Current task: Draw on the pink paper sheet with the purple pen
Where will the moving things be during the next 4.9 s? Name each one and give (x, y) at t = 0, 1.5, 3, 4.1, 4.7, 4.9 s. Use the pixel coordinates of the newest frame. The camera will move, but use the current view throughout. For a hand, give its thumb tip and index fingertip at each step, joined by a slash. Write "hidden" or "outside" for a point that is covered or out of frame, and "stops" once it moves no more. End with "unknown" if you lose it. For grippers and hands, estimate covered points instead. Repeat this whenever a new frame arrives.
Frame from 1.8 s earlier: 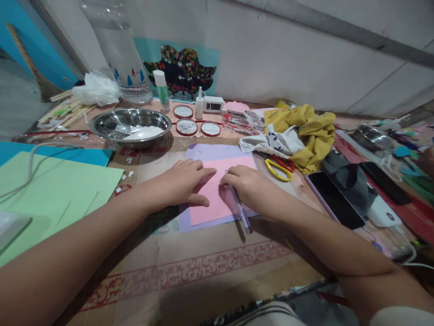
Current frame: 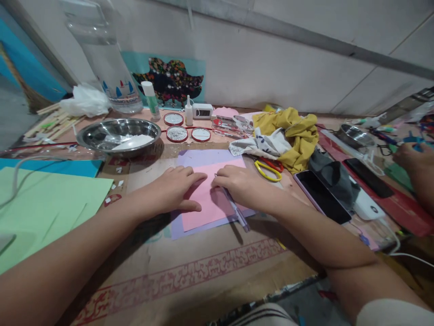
purple pen: (234, 206) (232, 212) hidden (238, 116) (235, 115) (230, 118)
right hand: (221, 187)/(214, 191) (215, 196)/(213, 197) unknown

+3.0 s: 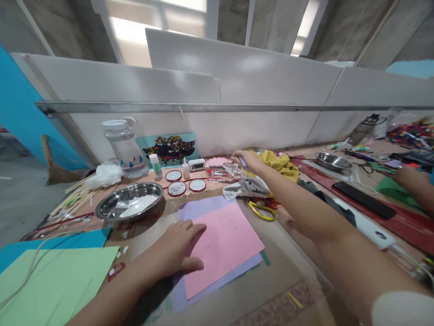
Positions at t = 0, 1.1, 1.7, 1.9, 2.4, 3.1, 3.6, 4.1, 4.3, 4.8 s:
purple pen: hidden (227, 163) (224, 163) (221, 165) (224, 163) (219, 148) (248, 194) (239, 220) (245, 216) (240, 226)
small pink paper cutout: (218, 162) (218, 162) (213, 163) (212, 165) (215, 159) (210, 153) stops
left hand: (201, 267)/(205, 231) (201, 268)/(206, 231) (200, 269)/(206, 230) (201, 268)/(206, 230) (201, 268)/(206, 230) (201, 267)/(206, 231) (202, 263)/(205, 228) (199, 264)/(201, 227) (200, 263)/(200, 226) (192, 251)/(197, 226)

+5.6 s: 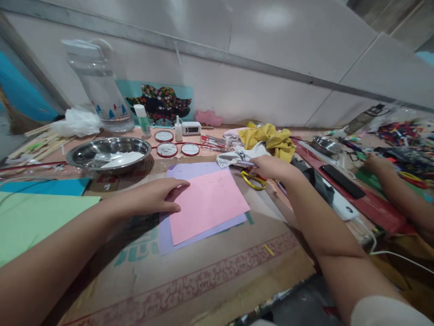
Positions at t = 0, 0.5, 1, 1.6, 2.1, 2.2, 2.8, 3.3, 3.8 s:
purple pen: (243, 164) (222, 173) (185, 201) (202, 202) (195, 197) (192, 202) (197, 197) (194, 202) (195, 201)
gray-brown oval eraser: hidden (215, 181) (205, 188) (195, 196) (197, 189) (189, 198) hidden hidden hidden
left hand: (181, 207)/(188, 186) (184, 215)/(191, 184) (185, 214)/(190, 190) (184, 217)/(191, 189) (185, 216)/(185, 196) (184, 215)/(188, 193) (184, 216)/(191, 190) (184, 216)/(192, 189) (185, 215)/(189, 194)
right hand: (250, 170)/(250, 170) (219, 182)/(215, 179) (191, 205)/(187, 205) (207, 199)/(198, 202) (195, 202)/(192, 194) (191, 205)/(186, 199) (197, 203)/(192, 205) (197, 203)/(190, 203) (201, 203)/(196, 203)

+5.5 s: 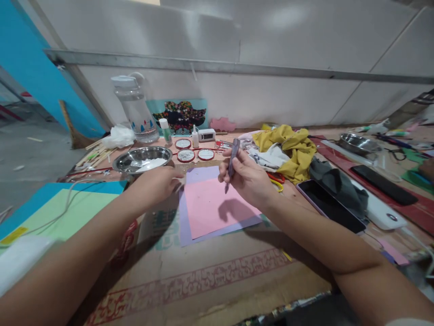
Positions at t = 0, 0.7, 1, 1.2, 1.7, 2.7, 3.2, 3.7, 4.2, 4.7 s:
purple pen: (232, 163) (239, 181) (243, 181) (241, 182) stops
left hand: (183, 180)/(186, 182) (223, 204)/(225, 211) (227, 216)/(229, 215) stops
right hand: (231, 157)/(225, 156) (247, 141)/(249, 164) (254, 141)/(259, 163) (251, 142)/(257, 164) (249, 144)/(256, 164) stops

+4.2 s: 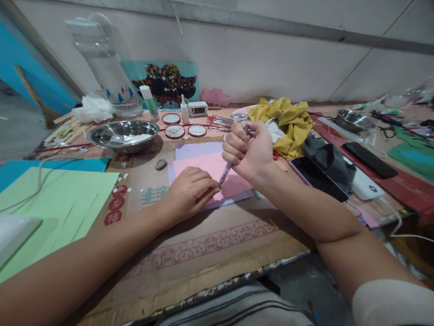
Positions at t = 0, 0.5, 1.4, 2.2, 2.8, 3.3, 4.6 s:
purple pen: (233, 158) (233, 158) (233, 158) (232, 159) (228, 143) (219, 163) (215, 167)
left hand: (218, 190)/(218, 190) (218, 190)/(218, 190) (218, 190)/(219, 190) (220, 191)/(219, 190) (197, 166)/(196, 167) (188, 170)/(189, 169) (189, 174)/(187, 173)
right hand: (244, 114)/(250, 138) (245, 113)/(250, 138) (243, 114)/(249, 138) (241, 119)/(249, 139) (220, 123)/(207, 152) (198, 166)/(198, 165) (193, 172)/(203, 172)

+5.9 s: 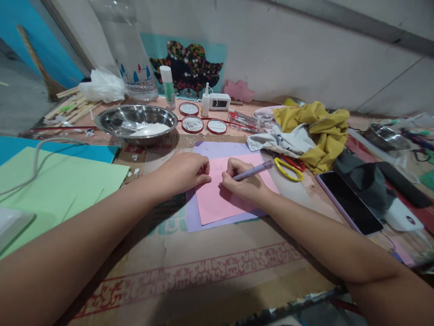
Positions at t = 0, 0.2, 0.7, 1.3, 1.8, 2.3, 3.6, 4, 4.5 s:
purple pen: (247, 173) (249, 171) (262, 166) (257, 173) (253, 175) (256, 174) (266, 173) stops
left hand: (209, 178)/(205, 176) (210, 179)/(205, 176) (210, 179)/(205, 177) (208, 179)/(204, 177) (218, 179)/(220, 179) stops
right hand: (222, 175)/(232, 179) (224, 174)/(234, 178) (233, 164)/(244, 170) (225, 174)/(238, 176) (224, 176)/(237, 178) (229, 177)/(240, 179) (234, 174)/(247, 177) stops

